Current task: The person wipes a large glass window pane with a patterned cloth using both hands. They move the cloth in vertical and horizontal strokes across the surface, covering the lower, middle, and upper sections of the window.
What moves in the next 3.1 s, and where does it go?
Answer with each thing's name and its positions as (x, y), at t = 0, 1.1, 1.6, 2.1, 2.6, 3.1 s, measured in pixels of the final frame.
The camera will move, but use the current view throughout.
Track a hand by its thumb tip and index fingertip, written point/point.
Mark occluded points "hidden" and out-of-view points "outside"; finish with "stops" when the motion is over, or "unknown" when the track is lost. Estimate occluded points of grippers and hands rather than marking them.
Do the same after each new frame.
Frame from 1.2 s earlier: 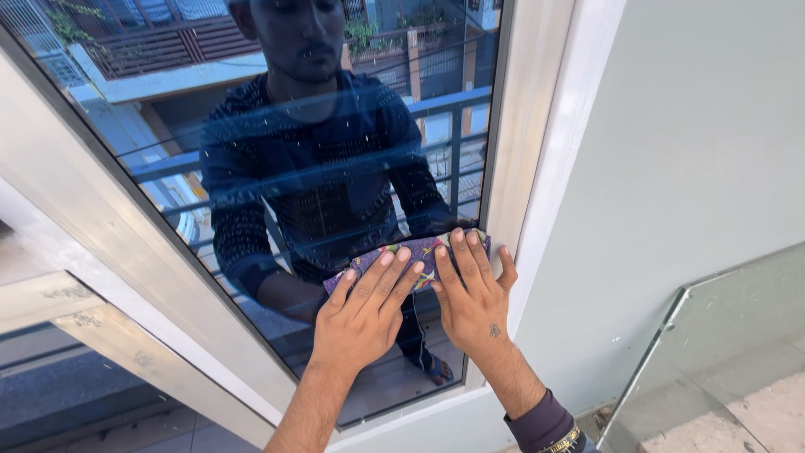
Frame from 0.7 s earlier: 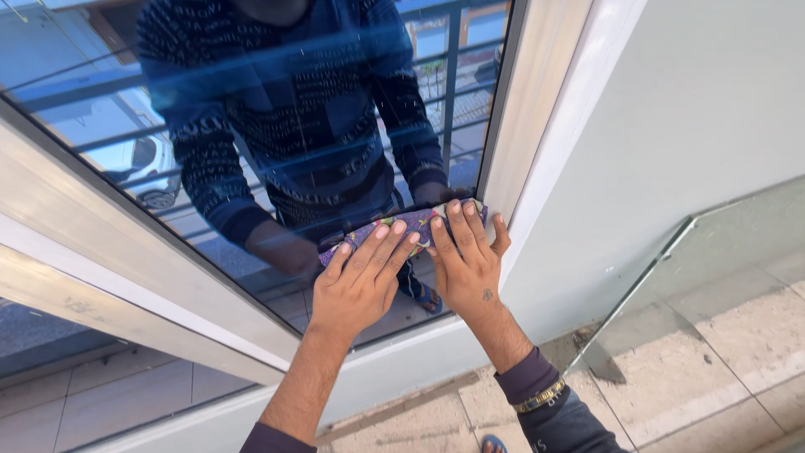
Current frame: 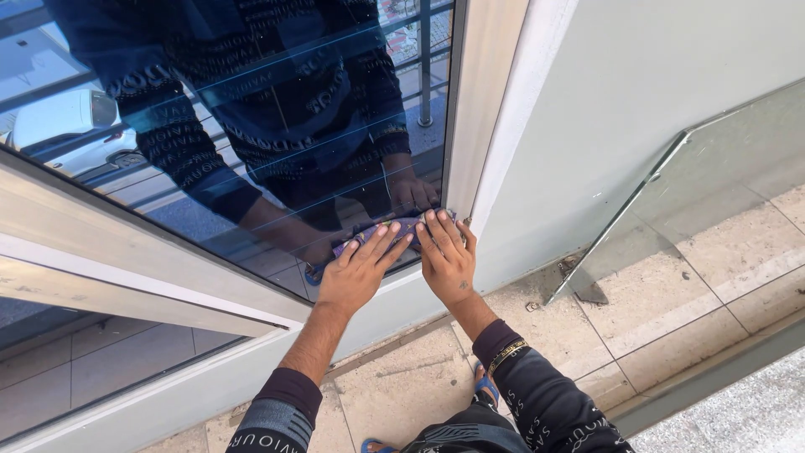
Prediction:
purple patterned cloth: (398, 230) (415, 265) (415, 297) (408, 290) (393, 274) (346, 294)
left hand: (377, 254)/(410, 237) (411, 293)/(411, 270) (396, 296)/(368, 306) (386, 288)/(393, 293) (354, 279)/(362, 280) (307, 299)/(311, 296)
right hand: (427, 239)/(417, 224) (429, 262)/(444, 257) (421, 278)/(420, 274) (437, 266)/(433, 266) (419, 255)/(420, 255) (371, 274)/(370, 272)

